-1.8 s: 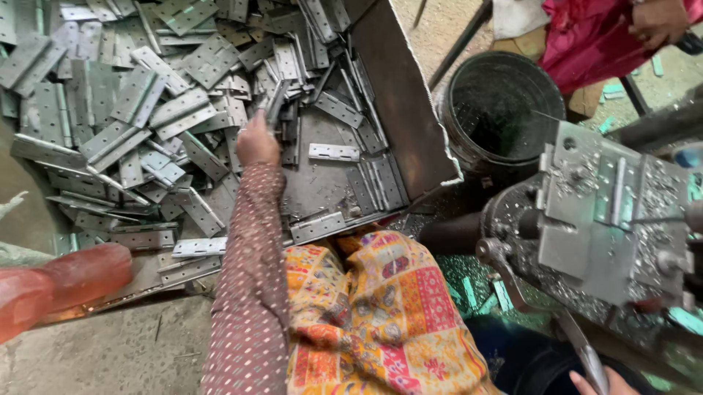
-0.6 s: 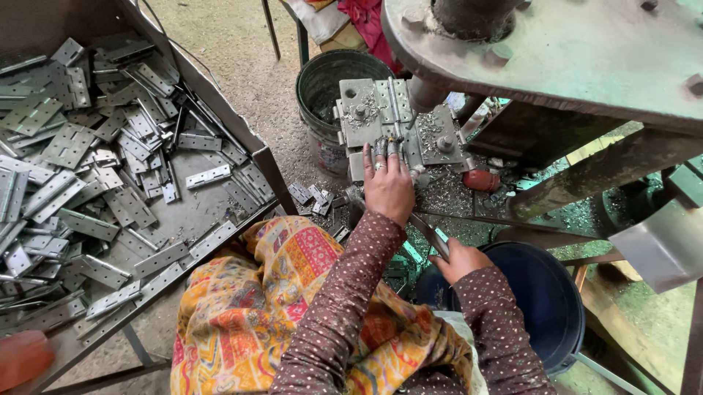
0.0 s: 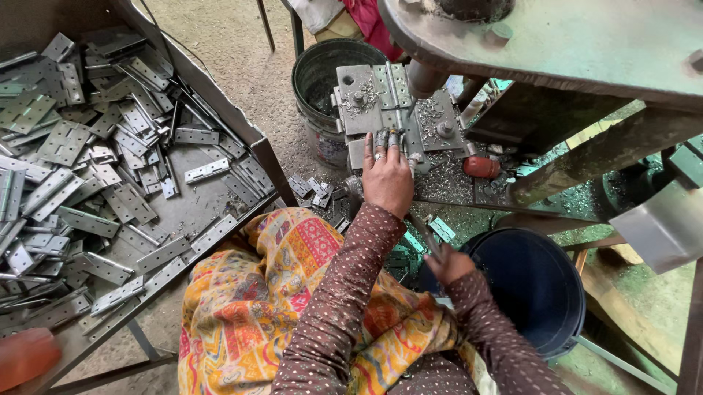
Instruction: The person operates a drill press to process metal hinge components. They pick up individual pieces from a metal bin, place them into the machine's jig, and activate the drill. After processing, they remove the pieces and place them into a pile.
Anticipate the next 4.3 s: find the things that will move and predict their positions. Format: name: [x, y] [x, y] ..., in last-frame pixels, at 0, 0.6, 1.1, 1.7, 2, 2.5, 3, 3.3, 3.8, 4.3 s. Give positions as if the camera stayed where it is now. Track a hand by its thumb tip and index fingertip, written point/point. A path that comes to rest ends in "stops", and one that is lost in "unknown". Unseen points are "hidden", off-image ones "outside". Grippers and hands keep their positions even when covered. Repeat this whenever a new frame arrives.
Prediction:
steel drill press lever handle: [428, 238] [425, 244] [426, 243] [428, 236] [436, 232] [439, 233] [440, 228] [423, 243] [428, 247] [430, 247]
steel butt hinge: [399, 134] [397, 121] [395, 107] [394, 91] [409, 154] [402, 139] [406, 144] [402, 133] [400, 121] [400, 107]
left hand: [399, 160]/[395, 148] [401, 147]/[396, 133] [402, 136]/[394, 138] [403, 127]/[392, 133] [412, 181]/[406, 165] [423, 152]/[417, 145] [420, 170]/[403, 142] [410, 160]/[397, 139] [404, 147]/[400, 135] [408, 140]/[403, 127]
right hand: [427, 255]/[441, 256] [425, 255]/[438, 251] [425, 256]/[438, 254] [424, 254]/[437, 250] [428, 244]/[451, 245] [432, 248]/[452, 248] [432, 241]/[453, 241] [421, 255]/[434, 253] [427, 256]/[440, 252] [428, 258]/[441, 252]

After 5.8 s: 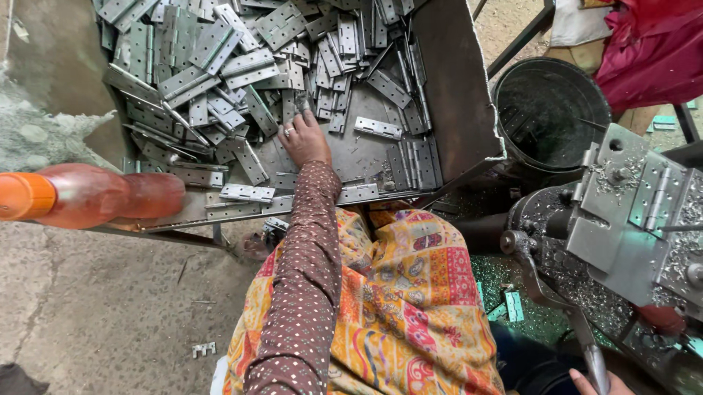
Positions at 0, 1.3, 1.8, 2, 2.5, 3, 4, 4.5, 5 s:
steel drill press lever handle: [590, 351] [574, 334] [530, 324] [542, 326] [551, 316] [552, 313] [573, 334] [569, 334] [538, 325]
steel butt hinge: [658, 195] [658, 195] [658, 195] [672, 188] [675, 159] hidden hidden hidden hidden
steel butt hinge: [297, 108] [625, 257] [622, 222] [624, 231] [628, 203] [645, 175] [671, 263] [612, 247] [626, 216]
left hand: [307, 127]/[304, 110] [624, 300]/[615, 256] [607, 255]/[609, 235] [629, 257]/[624, 230] [616, 230]/[608, 217] [620, 221]/[607, 211] [681, 289]/[677, 282] [632, 295]/[617, 242] [617, 246]/[615, 229]
right hand: [555, 358]/[573, 362] [556, 346]/[578, 358] [524, 334]/[536, 341] [532, 337]/[550, 341] [538, 337]/[555, 341] [535, 337]/[550, 343] [557, 347]/[575, 358] [553, 344]/[574, 357] [531, 336]/[539, 344]

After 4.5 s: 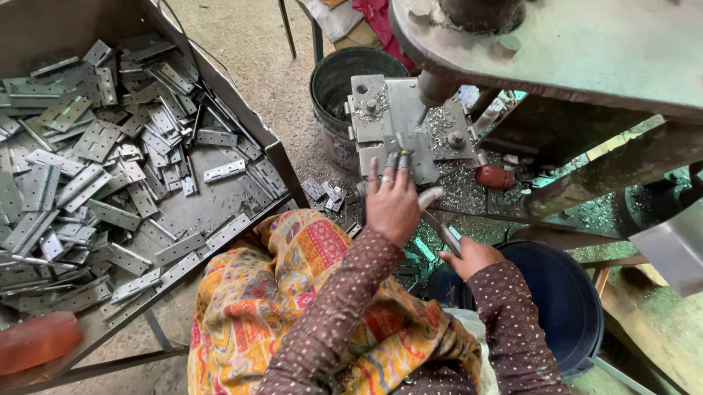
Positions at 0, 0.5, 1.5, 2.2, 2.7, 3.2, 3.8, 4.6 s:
steel drill press lever handle: [448, 238] [438, 246] [438, 247] [451, 241] [468, 240] [487, 238] [457, 238] [456, 238]
steel butt hinge: [404, 158] [410, 131] [405, 110] [415, 104] stops
steel butt hinge: hidden hidden hidden hidden [138, 211] [150, 200] [390, 148] [397, 148]
left hand: [431, 183]/[402, 153] [415, 155]/[409, 144] [413, 143]/[406, 145] [398, 152]/[392, 140] [169, 210]/[144, 201] [162, 215]/[151, 210] [380, 167]/[376, 145] [417, 171]/[392, 145]
right hand: [439, 253]/[464, 252] [436, 258]/[450, 260] [436, 261]/[453, 253] [448, 266]/[461, 264] unknown

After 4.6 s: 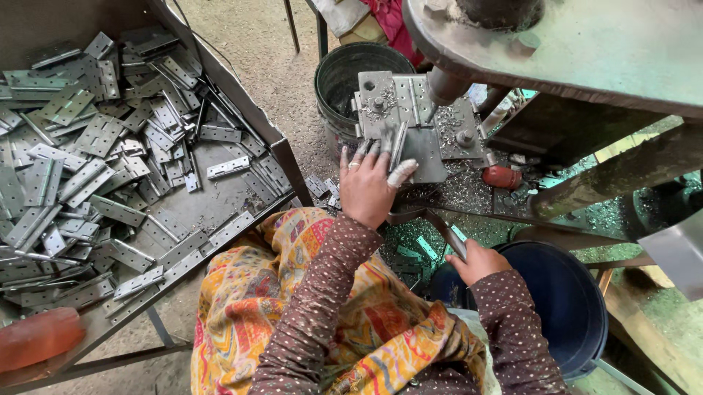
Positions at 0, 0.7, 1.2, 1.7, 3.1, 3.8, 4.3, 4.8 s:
steel drill press lever handle: [451, 238] [454, 240] [440, 251] [440, 251] [449, 240] [450, 236] [438, 253] [440, 251]
steel butt hinge: [414, 101] [414, 101] [414, 101] [410, 79] hidden hidden hidden hidden
steel butt hinge: [393, 147] [421, 161] [417, 139] [416, 124] [422, 177] [396, 145] [414, 141] [415, 124]
left hand: [413, 171]/[388, 144] [440, 186]/[419, 157] [417, 166]/[412, 148] [414, 152]/[409, 139] [423, 197]/[421, 184] [416, 177]/[389, 152] [415, 169]/[413, 163] [420, 150]/[416, 146]
right hand: [448, 255]/[470, 252] [447, 254]/[472, 252] [435, 264]/[448, 260] [435, 262]/[447, 257] [442, 258]/[466, 258] [443, 255]/[468, 257] [433, 268]/[449, 263] [437, 263]/[453, 258]

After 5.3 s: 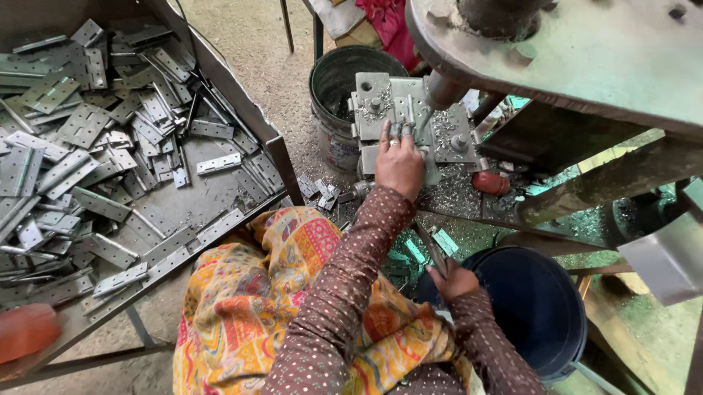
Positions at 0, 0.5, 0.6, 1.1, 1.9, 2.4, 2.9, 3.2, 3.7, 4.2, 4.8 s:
steel drill press lever handle: [434, 252] [428, 252] [432, 251] [444, 251] [483, 248] [465, 243] [451, 242] [446, 244] [438, 254] [431, 256] [433, 257]
steel butt hinge: [411, 116] [410, 115] [411, 112] [407, 107] [407, 107] [407, 107] [407, 107] [407, 107] [407, 107] [407, 107] [410, 88]
steel butt hinge: hidden hidden hidden hidden [175, 170] [189, 173] [405, 157] [419, 170] [412, 150] [408, 147] [414, 133]
left hand: [414, 148]/[407, 149] [411, 155]/[407, 151] [412, 154]/[407, 152] [425, 156]/[421, 163] [194, 169]/[184, 169] [182, 192]/[165, 180] [425, 193]/[419, 161] [446, 200]/[417, 179] [416, 168]/[410, 159] [414, 171]/[407, 163] [414, 159]/[409, 156]
right hand: [428, 264]/[445, 264] [426, 266]/[439, 264] [426, 267]/[438, 263] [440, 273]/[450, 266] [466, 258]/[486, 260] [463, 261]/[481, 258] [448, 258]/[469, 254] [440, 259]/[462, 256] [435, 265]/[453, 266] [428, 268]/[442, 265] [426, 270]/[441, 267]

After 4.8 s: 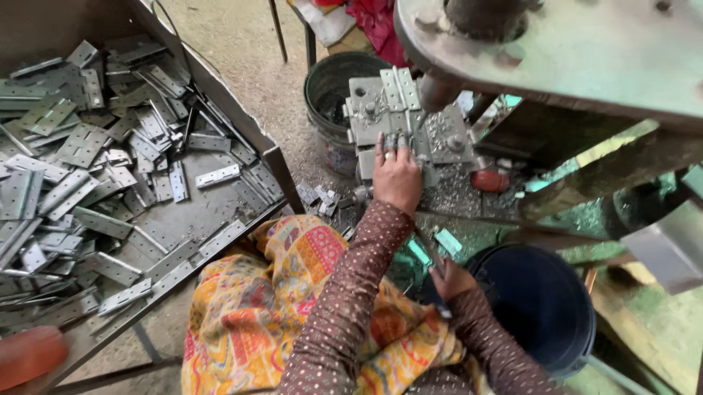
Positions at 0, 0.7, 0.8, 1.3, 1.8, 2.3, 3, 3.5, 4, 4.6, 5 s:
steel drill press lever handle: [434, 257] [445, 239] [439, 252] [446, 244] [445, 242] [447, 245] [439, 256] [438, 250] [438, 254] [448, 238] [440, 253]
steel butt hinge: [408, 134] [404, 111] [404, 111] [416, 166] [404, 151] [414, 172] [409, 153] [409, 150] [411, 147] [407, 121] [405, 125]
left hand: [409, 160]/[404, 157] [411, 145]/[405, 149] [410, 140]/[404, 144] [416, 198]/[415, 187] [421, 174]/[419, 165] [433, 200]/[401, 174] [426, 171]/[402, 153] [422, 166]/[404, 154] [418, 166]/[404, 146] [411, 150]/[405, 145] [413, 155]/[407, 155]
right hand: [428, 271]/[443, 267] [443, 264]/[459, 263] [436, 267]/[450, 265] [441, 259]/[462, 259] [438, 262]/[460, 261] [438, 262]/[463, 264] [430, 269]/[444, 265] [436, 267]/[452, 266] [434, 266]/[450, 265] [443, 262]/[462, 259] [437, 263]/[455, 261]

